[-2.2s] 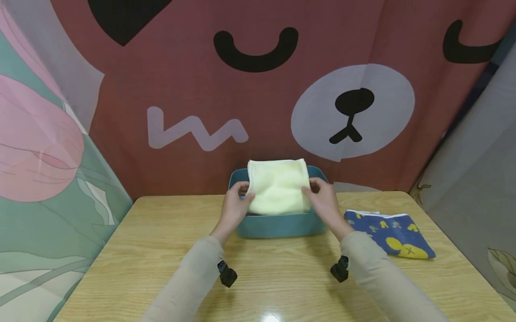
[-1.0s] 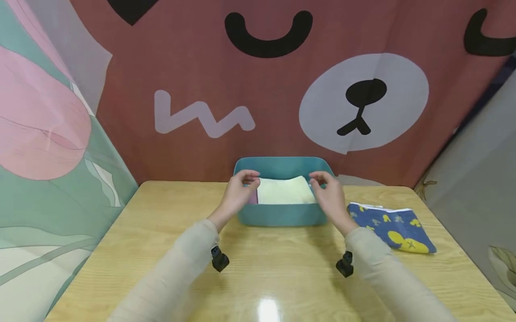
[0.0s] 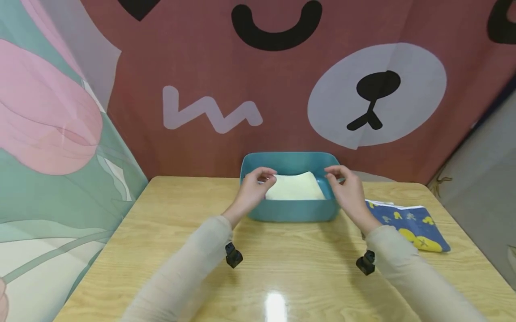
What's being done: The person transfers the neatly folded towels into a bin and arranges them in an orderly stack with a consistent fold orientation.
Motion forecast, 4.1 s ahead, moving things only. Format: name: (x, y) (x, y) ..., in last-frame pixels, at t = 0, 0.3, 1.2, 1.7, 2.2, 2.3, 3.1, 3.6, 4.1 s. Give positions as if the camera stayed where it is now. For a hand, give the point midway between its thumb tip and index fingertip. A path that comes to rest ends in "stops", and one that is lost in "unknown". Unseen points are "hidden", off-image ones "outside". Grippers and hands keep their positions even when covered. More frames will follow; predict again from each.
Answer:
left hand: (279, 176) (293, 181) (331, 205) (343, 223) (350, 242) (351, 243) (358, 240) (361, 239) (367, 231)
right hand: (329, 172) (337, 175) (378, 187) (405, 199) (434, 210) (438, 212) (450, 228) (454, 233) (447, 231)

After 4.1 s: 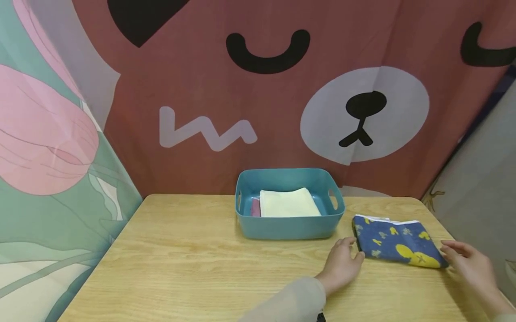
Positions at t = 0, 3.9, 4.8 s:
blue towel with yellow pattern: (397, 241) (395, 271) (384, 273)
left hand: (364, 246) (371, 270) (352, 270)

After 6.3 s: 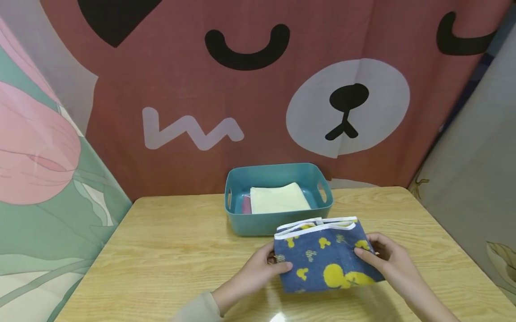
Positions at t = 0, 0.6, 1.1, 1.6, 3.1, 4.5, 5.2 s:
blue towel with yellow pattern: (326, 256) (313, 247) (304, 239) (295, 228) (283, 196) (281, 187) (278, 187)
left hand: (294, 254) (278, 246) (268, 240) (258, 229) (251, 198) (251, 186) (250, 184)
right hand: (357, 245) (347, 238) (342, 234) (335, 226) (319, 191) (314, 179) (307, 178)

